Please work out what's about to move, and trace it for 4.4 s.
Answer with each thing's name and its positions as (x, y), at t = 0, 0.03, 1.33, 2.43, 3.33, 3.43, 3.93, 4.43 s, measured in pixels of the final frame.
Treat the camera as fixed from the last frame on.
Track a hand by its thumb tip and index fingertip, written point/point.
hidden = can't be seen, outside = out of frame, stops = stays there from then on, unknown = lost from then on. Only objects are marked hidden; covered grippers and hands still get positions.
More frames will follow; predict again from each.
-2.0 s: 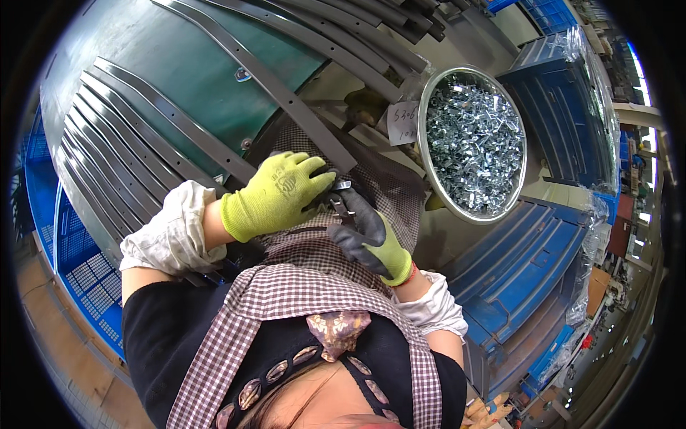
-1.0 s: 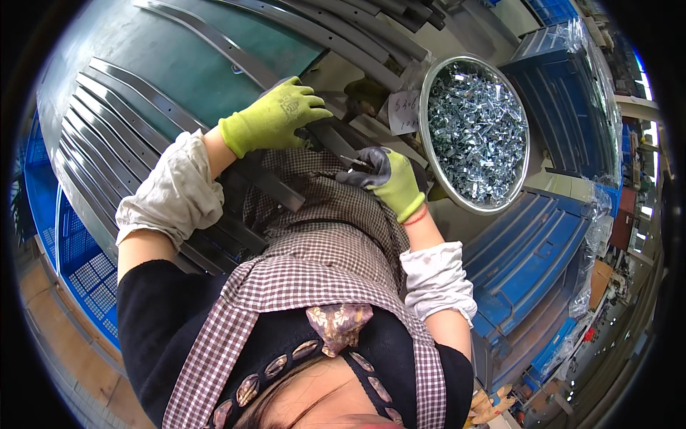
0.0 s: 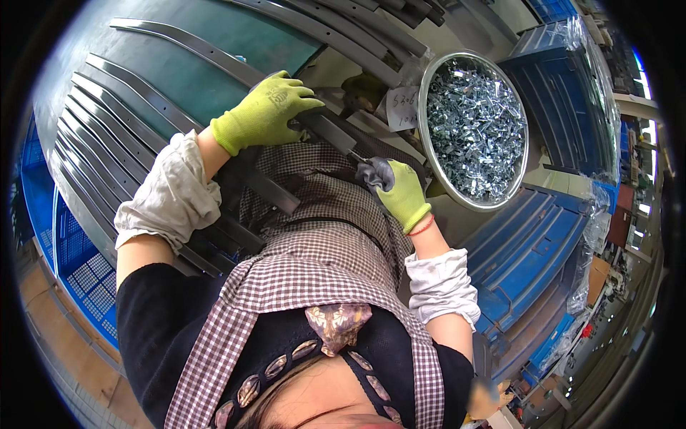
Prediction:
long curved dark metal bar: (251, 76) (250, 76) (188, 100) hidden hidden hidden hidden hidden
long curved dark metal bar: hidden hidden hidden (262, 47) (266, 79) stops
thin flat metal insertion tool: (360, 160) (360, 160) hidden (483, 144) (352, 210) (376, 184) (356, 200) (359, 149)
left hand: (295, 133)/(320, 105) (295, 133)/(319, 105) (197, 75)/(190, 68) (279, 84)/(304, 58) (307, 202)/(323, 189) (308, 204)/(322, 193) (309, 179)/(334, 174) (287, 132)/(316, 102)
right hand: (371, 178)/(366, 167) (371, 178)/(367, 167) (464, 135)/(485, 121) (469, 142)/(476, 137) (330, 218)/(350, 202) (333, 214)/(355, 178) (336, 213)/(345, 178) (342, 171)/(350, 147)

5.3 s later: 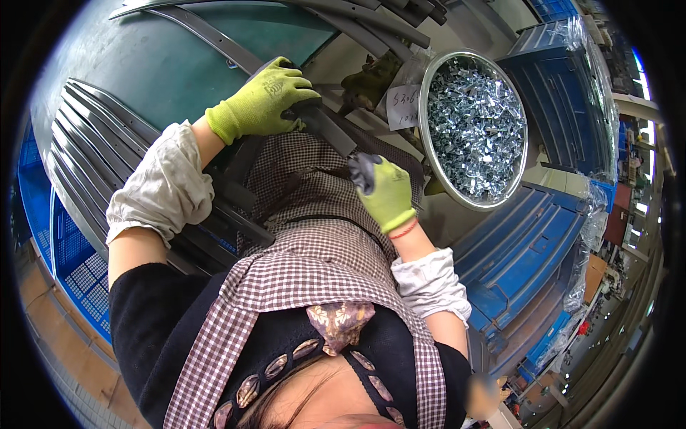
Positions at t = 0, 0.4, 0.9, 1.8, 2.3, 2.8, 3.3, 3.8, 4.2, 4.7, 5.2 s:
long curved dark metal bar: (266, 74) (263, 76) (246, 68) (180, 136) stops
long curved dark metal bar: (311, 2) (311, 2) (311, 2) (278, 7) (242, 73) (248, 79) (248, 79) (255, 83) stops
thin flat metal insertion tool: (353, 158) hidden hidden hidden (446, 137) (334, 209) (342, 210) (351, 183) (363, 166) (360, 172) (391, 160)
small silver metal clip: hidden hidden hidden hidden (429, 144) (341, 193) (351, 184) (322, 173) (341, 165) (364, 156) (384, 149)
left hand: (290, 120)/(315, 96) (296, 122)/(315, 98) (273, 93)/(286, 64) (294, 20)/outside (247, 98)/(275, 60) (303, 219)/(328, 188) (311, 208)/(331, 198) (297, 148)/(331, 118) (304, 140)/(328, 116) (300, 145)/(326, 121) (304, 142)/(325, 115)
right hand: (356, 174)/(356, 160) (358, 170)/(360, 146) (455, 168)/(460, 143) (484, 138)/(486, 136) (430, 164)/(430, 143) (343, 223)/(346, 210) (333, 227)/(334, 197) (364, 190)/(373, 172) (351, 178)/(367, 161) (359, 182)/(364, 164) (388, 181)/(391, 174)

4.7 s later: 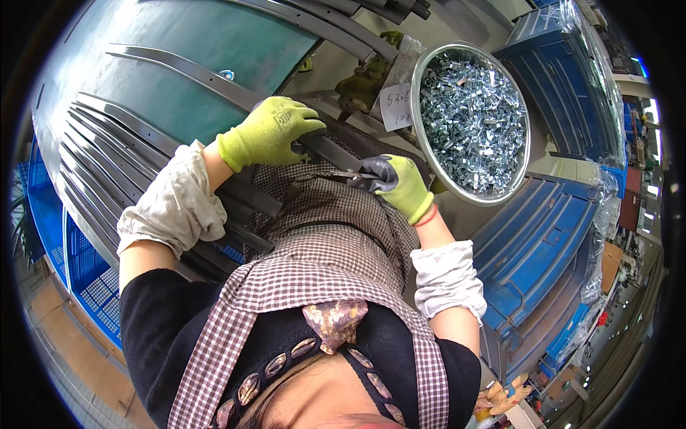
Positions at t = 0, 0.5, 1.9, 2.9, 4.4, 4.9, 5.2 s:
long curved dark metal bar: (244, 99) (244, 97) (210, 94) (167, 131) stops
long curved dark metal bar: hidden hidden hidden (255, 46) (268, 75) stops
thin flat metal insertion tool: (357, 176) (390, 161) hidden (496, 126) (359, 184) (366, 165) (370, 140)
small silver metal clip: (360, 160) (381, 151) (331, 147) hidden hidden hidden hidden
left hand: (296, 154)/(319, 128) (299, 150)/(318, 122) (242, 102)/(247, 78) (275, 81)/(299, 60) (313, 182)/(335, 174) (293, 120)/(325, 98) (294, 122)/(324, 99)
right hand: (356, 186)/(361, 168) (388, 183)/(391, 176) (463, 143)/(490, 125) (481, 131)/(488, 125) (346, 199)/(353, 172) (364, 172)/(369, 146) (362, 155)/(364, 139)

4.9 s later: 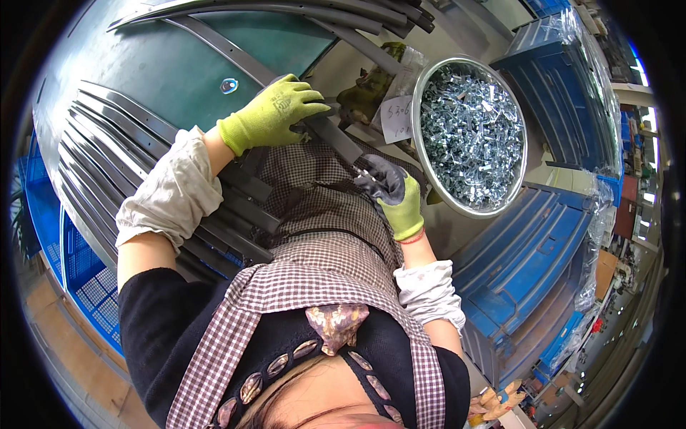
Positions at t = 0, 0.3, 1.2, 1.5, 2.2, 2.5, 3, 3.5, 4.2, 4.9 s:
long curved dark metal bar: (272, 84) (269, 80) (272, 77) (261, 78) (186, 131) stops
long curved dark metal bar: hidden hidden hidden hidden (228, 46) (235, 53) (251, 83) (264, 88) (265, 87) (257, 97)
thin flat metal insertion tool: (366, 177) (370, 151) (359, 164) hidden hidden hidden (472, 153) (381, 201) (382, 169) (378, 159)
left hand: (295, 130)/(328, 109) (296, 132)/(327, 110) (298, 126)/(327, 106) (289, 124)/(309, 94) (232, 86)/(230, 62) (270, 70)/(289, 47) (285, 126)/(311, 98) (329, 204)/(354, 183) (314, 146)/(346, 116) (305, 144)/(328, 117)
right hand: (364, 183)/(370, 158) (362, 167)/(364, 151) (366, 178)/(369, 173) (393, 186)/(401, 180) (471, 135)/(475, 139) (492, 147)/(493, 140) (458, 162)/(466, 146) (373, 204)/(389, 168) (371, 182)/(383, 166) (376, 174)/(375, 167)

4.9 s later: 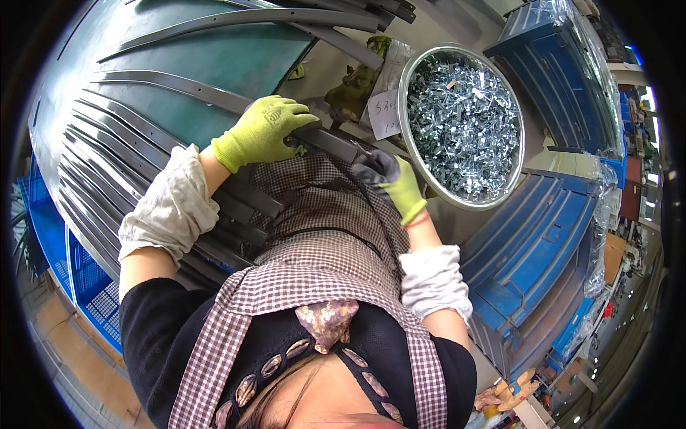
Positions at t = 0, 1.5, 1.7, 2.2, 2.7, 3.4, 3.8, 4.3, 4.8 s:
long curved dark metal bar: (242, 105) (178, 145) stops
long curved dark metal bar: (249, 16) (236, 18) (234, 19) (230, 83) (236, 95) (240, 96) (238, 98) (235, 98) (226, 101)
thin flat metal insertion tool: (368, 157) hidden hidden (488, 134) (380, 176) (371, 163) (365, 149) (369, 171) (351, 171)
small silver metal clip: hidden hidden hidden hidden (345, 199) (360, 154) (354, 142) hidden hidden
left hand: (292, 148)/(313, 119) (273, 48)/(284, 18) (268, 34)/(279, 7) (266, 120)/(292, 87) (319, 217)/(336, 191) (300, 149)/(328, 108) (291, 152)/(315, 123) (294, 148)/(314, 120) (290, 151)/(307, 122)
right hand: (366, 172)/(366, 164) (452, 126)/(461, 129) (446, 129)/(455, 128) (479, 136)/(476, 125) (358, 201)/(356, 174) (363, 184)/(373, 158) (361, 166)/(359, 155) (378, 187)/(377, 181) (361, 184)/(365, 178)

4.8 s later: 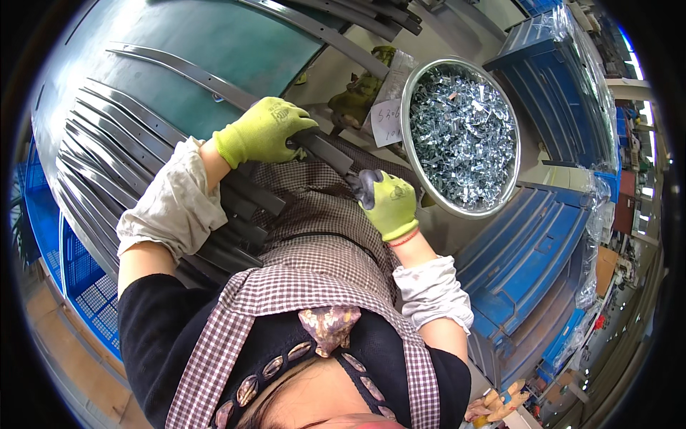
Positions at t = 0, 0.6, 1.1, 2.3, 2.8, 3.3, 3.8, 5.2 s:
long curved dark metal bar: (238, 98) (209, 126) (185, 142) stops
long curved dark metal bar: (309, 26) (309, 26) (309, 26) (258, 71) (274, 75) (274, 75) (274, 75) (271, 90)
thin flat metal insertion tool: (353, 176) hidden hidden (503, 145) (354, 225) (398, 185) (397, 187) (365, 161)
small silver metal clip: hidden hidden hidden hidden (339, 223) (354, 196) (349, 190) (355, 152)
left hand: (294, 153)/(313, 126) (287, 191)/(307, 160) (242, 185)/(262, 163) (293, 119)/(315, 91) (319, 219)/(342, 190) (333, 224)/(347, 184) (329, 207)/(348, 178) (297, 143)/(323, 118)
right hand: (361, 189)/(366, 184) (433, 162)/(443, 153) (471, 140)/(474, 139) (490, 142)/(493, 138) (354, 231)/(350, 213) (367, 196)/(365, 182) (356, 198)/(360, 174) (359, 174)/(370, 168)

